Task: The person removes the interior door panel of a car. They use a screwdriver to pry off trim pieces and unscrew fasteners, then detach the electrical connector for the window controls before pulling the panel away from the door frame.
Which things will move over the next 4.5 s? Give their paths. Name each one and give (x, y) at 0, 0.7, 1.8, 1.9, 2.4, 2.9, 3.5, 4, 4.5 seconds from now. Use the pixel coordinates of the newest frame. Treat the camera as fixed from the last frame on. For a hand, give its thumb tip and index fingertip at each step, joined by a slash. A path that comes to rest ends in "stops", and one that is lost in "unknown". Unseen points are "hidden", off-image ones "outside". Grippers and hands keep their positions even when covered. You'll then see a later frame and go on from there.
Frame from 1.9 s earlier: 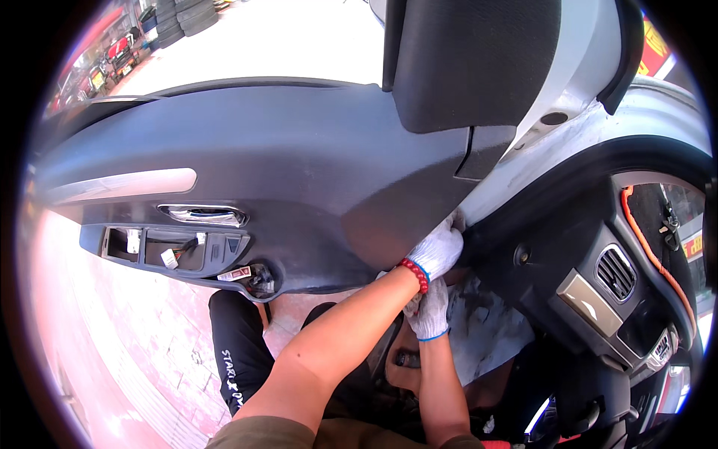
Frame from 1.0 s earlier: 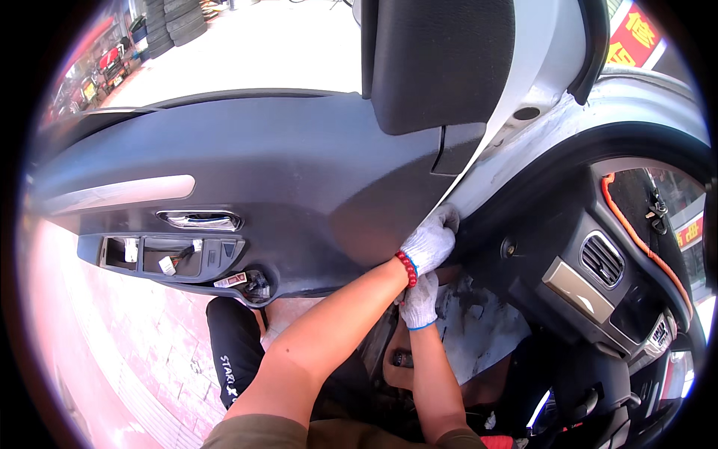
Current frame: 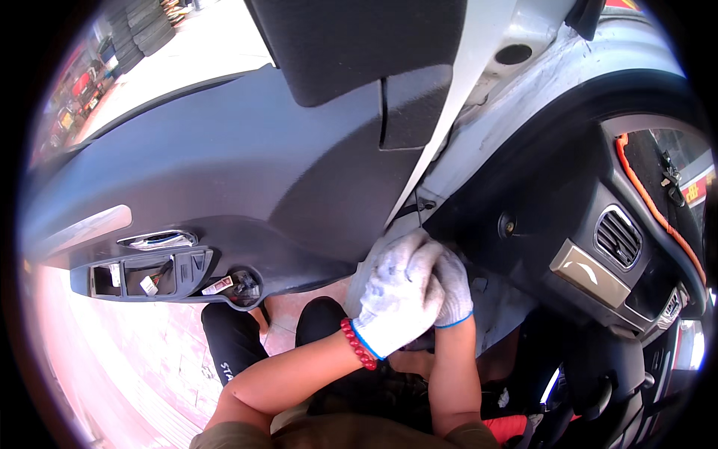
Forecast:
red-handled metal hook tool: hidden (431, 298) (406, 329) (410, 325) (460, 281) (446, 270) (435, 217) (430, 207) (431, 231)
left hand: (430, 276)/(438, 244) (431, 200)/(416, 191) (416, 175)/(431, 185) (418, 180)/(437, 195) (430, 198)/(417, 182) (433, 188)/(415, 173) (429, 192)/(421, 184) (439, 194)/(420, 170) (434, 200)/(423, 174)
right hand: (429, 255)/(420, 245) (427, 310)/(421, 312) (403, 336)/(399, 338) (406, 334)/(402, 336) (453, 320)/(464, 299) (443, 307)/(451, 287) (440, 247)/(441, 226) (435, 235)/(432, 212) (427, 224)/(431, 206)

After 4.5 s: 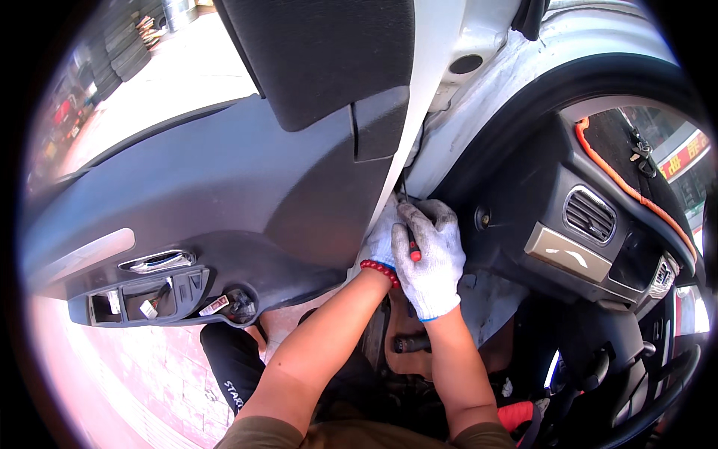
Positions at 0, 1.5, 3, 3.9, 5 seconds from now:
red-handled metal hook tool: (411, 233) (389, 272) (402, 209) (395, 253) (392, 265)
left hand: (412, 204)/(399, 181) (415, 219)/(401, 193) (410, 209)/(402, 179) (407, 211)/(387, 172) (410, 213)/(391, 180)
right hand: (406, 227)/(408, 210) (375, 277)/(378, 272) (389, 269)/(381, 258) (374, 250)/(373, 249) (372, 268)/(372, 262)

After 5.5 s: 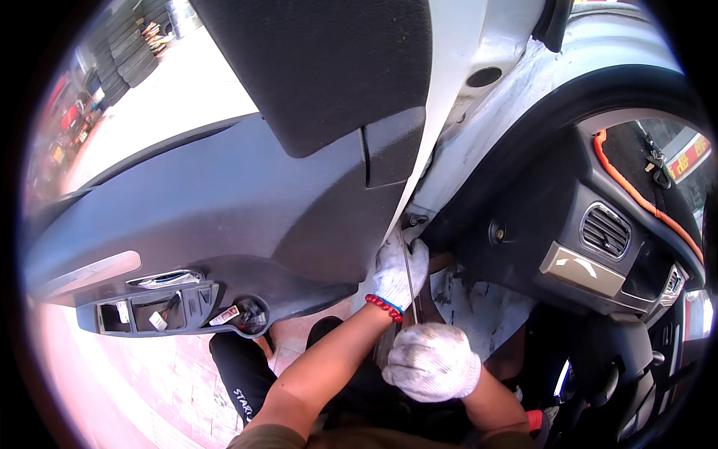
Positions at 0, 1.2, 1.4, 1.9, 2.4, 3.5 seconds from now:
red-handled metal hook tool: (413, 308) (357, 370) (378, 366) (449, 316) hidden (448, 303)
left hand: (421, 243)/(399, 208) (345, 375)/(352, 365) (375, 375)/(393, 360) (267, 358)/(276, 345) (149, 317)/(151, 306) (142, 300)/(141, 287)
right hand: (402, 377)/(390, 368) (416, 362)/(410, 356) (391, 385)/(392, 378) (438, 325)/(451, 322) (423, 326)/(427, 321) (432, 336)/(435, 334)

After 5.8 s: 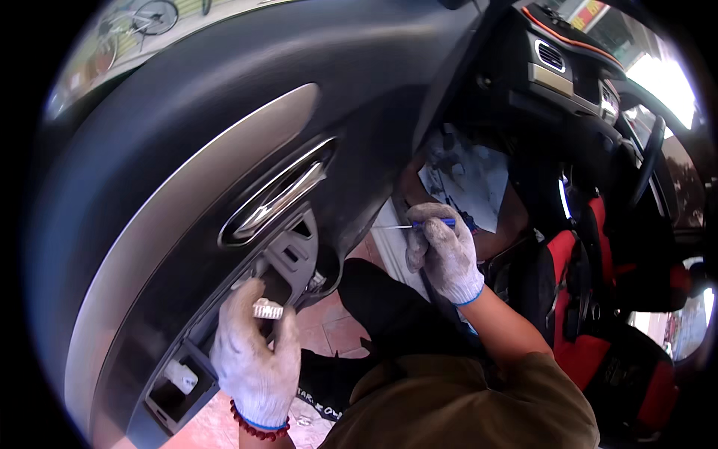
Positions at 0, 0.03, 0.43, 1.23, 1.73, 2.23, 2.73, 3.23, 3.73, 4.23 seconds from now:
red-handled metal hook tool: (442, 189) (442, 189) (442, 189) (449, 198) (442, 272) (346, 360) (329, 337) (319, 340) stops
small blue-handled screwdriver: (415, 226) (434, 217) stops
white multi-pin electrical connector: (268, 310) (268, 311) (274, 312) (291, 303) (300, 297) (300, 330) (284, 328) (286, 326) (288, 320) (291, 325)
car door with dark gray interior panel: (320, 168) (316, 170) (302, 155) (321, 172) (317, 174) (299, 213) (287, 241) stops
left hand: (292, 311)/(261, 278) (286, 314)/(255, 283) (291, 307)/(261, 276) (299, 310)/(269, 284) (303, 296)/(286, 278) (308, 322)/(286, 317) (295, 315)/(277, 316) (294, 317)/(278, 316) (295, 308)/(274, 310) (295, 308)/(276, 314)
right hand: (439, 229)/(422, 220) (446, 222)/(433, 213) (433, 215)/(435, 210) (450, 210)/(454, 209) (420, 289)/(420, 281) (353, 372)/(346, 347) (338, 354)/(322, 337) (332, 358)/(314, 330) (324, 354)/(305, 334) (316, 356)/(304, 335)

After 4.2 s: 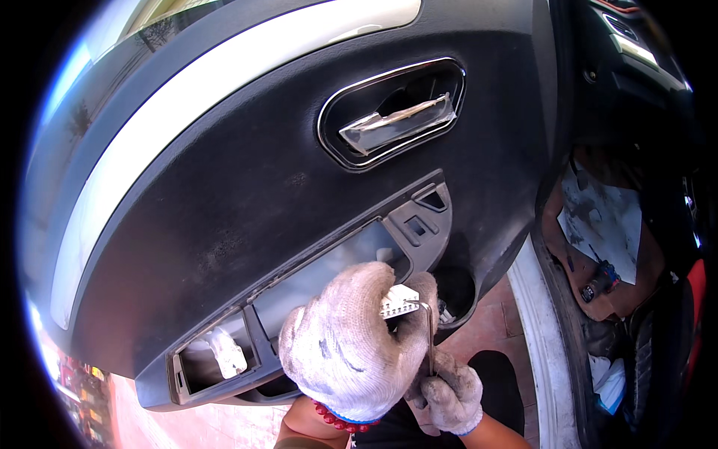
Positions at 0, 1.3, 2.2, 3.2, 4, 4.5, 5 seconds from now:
red-handled metal hook tool: (431, 357) (430, 352) (425, 337) (426, 337) (441, 315) (464, 315) (458, 320)
white multi-pin electrical connector: (399, 302) (403, 300) (400, 296) (399, 294) (389, 288) (396, 290) (393, 300)
right hand: (419, 389)/(413, 358) (423, 381)/(407, 350) (419, 367)/(408, 336) (420, 365)/(407, 338) (452, 338)/(440, 303) (478, 340)/(456, 313) (474, 349)/(450, 321)

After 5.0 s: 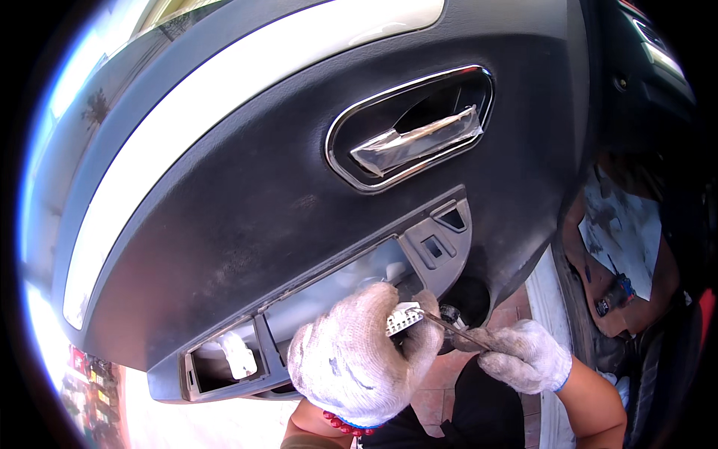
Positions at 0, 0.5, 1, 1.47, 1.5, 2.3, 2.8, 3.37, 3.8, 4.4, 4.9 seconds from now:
red-handled metal hook tool: (468, 337) (453, 330) (491, 330) (452, 346) (451, 346) (463, 338) (456, 348) (450, 347) (451, 350) (456, 357) (444, 366)
left hand: (420, 308)/(392, 298) (420, 290)/(390, 285) (410, 313)/(389, 294) (418, 309)/(392, 293) (420, 309)/(392, 293) (422, 327)/(393, 294) (406, 326)/(388, 296) (398, 325)/(387, 290) (403, 336)/(392, 297) (415, 329)/(396, 298) (418, 328)/(393, 297)
right hand: (481, 365)/(460, 335) (457, 347)/(445, 322) (477, 361)/(459, 328) (452, 391)/(441, 356) (451, 391)/(439, 357) (458, 370)/(454, 370) (454, 381)/(444, 364) (450, 379)/(445, 366) (452, 387)/(441, 368) (453, 388)/(446, 374) (449, 388)/(450, 386)

